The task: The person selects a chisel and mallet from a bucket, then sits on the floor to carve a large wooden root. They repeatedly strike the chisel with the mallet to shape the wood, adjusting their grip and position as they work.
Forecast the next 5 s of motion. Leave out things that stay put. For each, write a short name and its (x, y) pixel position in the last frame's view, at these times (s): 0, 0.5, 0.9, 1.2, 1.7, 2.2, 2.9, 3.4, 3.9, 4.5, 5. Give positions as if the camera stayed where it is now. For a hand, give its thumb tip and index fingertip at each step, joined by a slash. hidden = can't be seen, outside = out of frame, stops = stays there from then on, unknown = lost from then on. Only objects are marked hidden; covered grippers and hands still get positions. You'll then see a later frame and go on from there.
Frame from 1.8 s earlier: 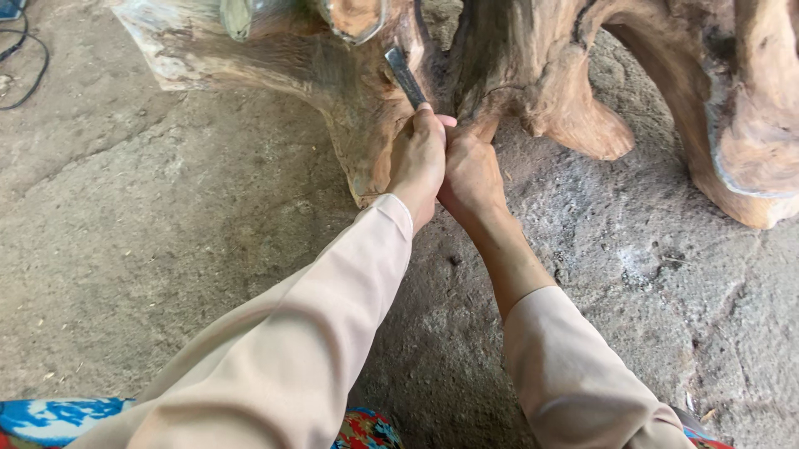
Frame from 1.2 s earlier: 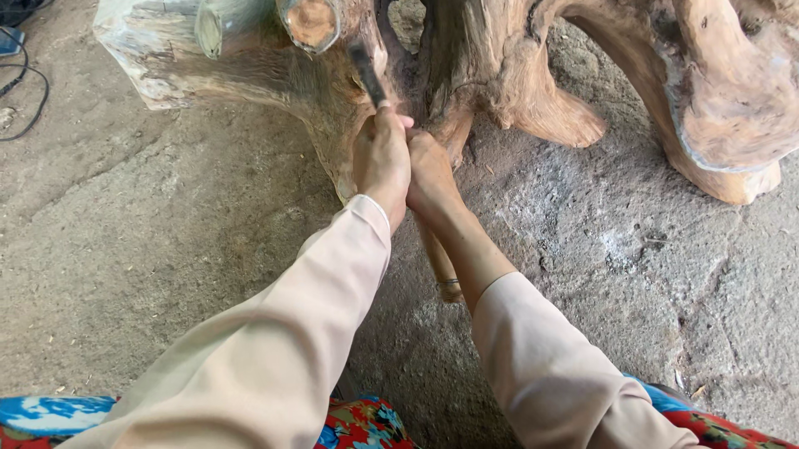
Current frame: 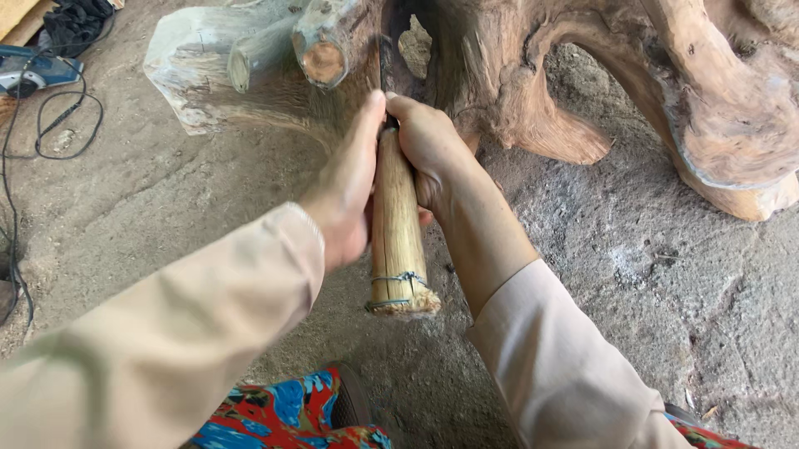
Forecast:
wooden-handled chisel: (393, 175) (373, 176) (371, 163) (356, 153) (383, 142) (406, 195) (379, 159) (376, 164) (365, 146) (380, 190) (365, 164)
left hand: (381, 91)/(405, 129) (362, 172)/(398, 220) (358, 157)/(392, 192) (336, 147)/(370, 192) (384, 144)/(407, 184) (413, 208)/(442, 238) (375, 171)/(399, 201) (372, 171)/(401, 205) (369, 164)/(386, 208) (384, 207)/(411, 240) (391, 191)/(374, 210)
right hand: (397, 99)/(377, 118) (366, 78)/(345, 85) (373, 65)/(355, 73) (370, 48)/(354, 64) (384, 46)/(373, 62) (385, 93)/(376, 115) (377, 62)/(363, 82) (379, 62)/(366, 80) (378, 48)/(357, 67) (364, 80)/(348, 112) (381, 45)/(362, 65)

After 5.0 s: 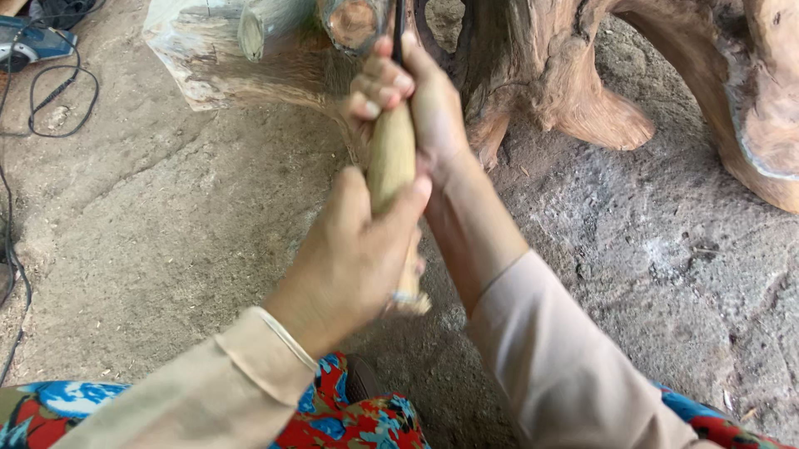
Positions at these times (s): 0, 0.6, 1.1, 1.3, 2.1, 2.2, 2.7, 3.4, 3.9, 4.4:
wooden-handled chisel: (392, 147) (385, 155) (391, 105) (409, 117) (417, 148) (415, 154) (413, 144) (417, 150) (434, 175) (422, 149)
left hand: (425, 178)/(401, 199) (400, 165)/(418, 207) (399, 79)/(423, 127) (406, 120)/(433, 166) (397, 143)/(442, 200) (397, 146)/(444, 201) (395, 141)/(439, 205) (400, 141)/(451, 207) (441, 185)/(477, 229) (420, 157)/(464, 206)
right hand: (411, 13)/(390, 35) (404, 21)/(382, 42) outside (410, 6)/(394, 31) (401, 37)/(392, 70) (401, 37)/(392, 70) (399, 28)/(388, 61) (403, 32)/(395, 63) (406, 54)/(396, 90) (404, 33)/(399, 66)

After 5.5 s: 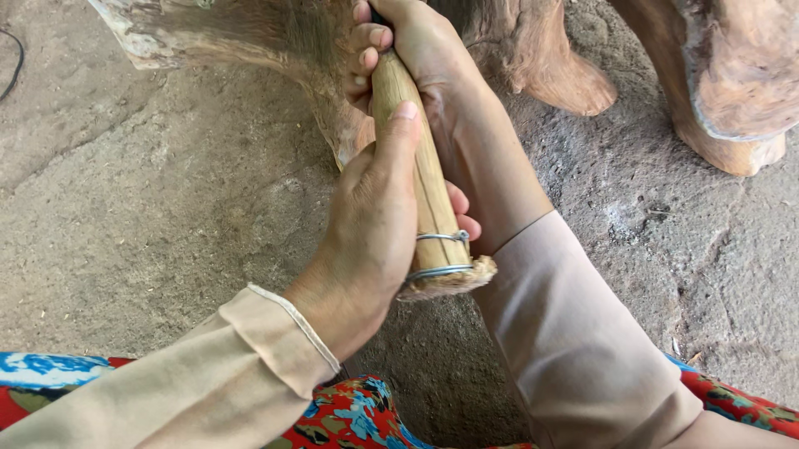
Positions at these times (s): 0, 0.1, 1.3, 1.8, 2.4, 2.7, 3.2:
wooden-handled chisel: (399, 106) (410, 115) (414, 130) (372, 171) (385, 122) (414, 112) (363, 109)
left hand: (399, 108)/(442, 164) (407, 119)/(455, 171) (423, 136)/(457, 178) (382, 156)/(438, 172) (410, 129)/(412, 144) (379, 58)/(358, 57) outside
right hand: outside/(368, 15) outside/(369, 16) outside/(370, 34) (294, 34)/(306, 87) (396, 14)/outside outside outside

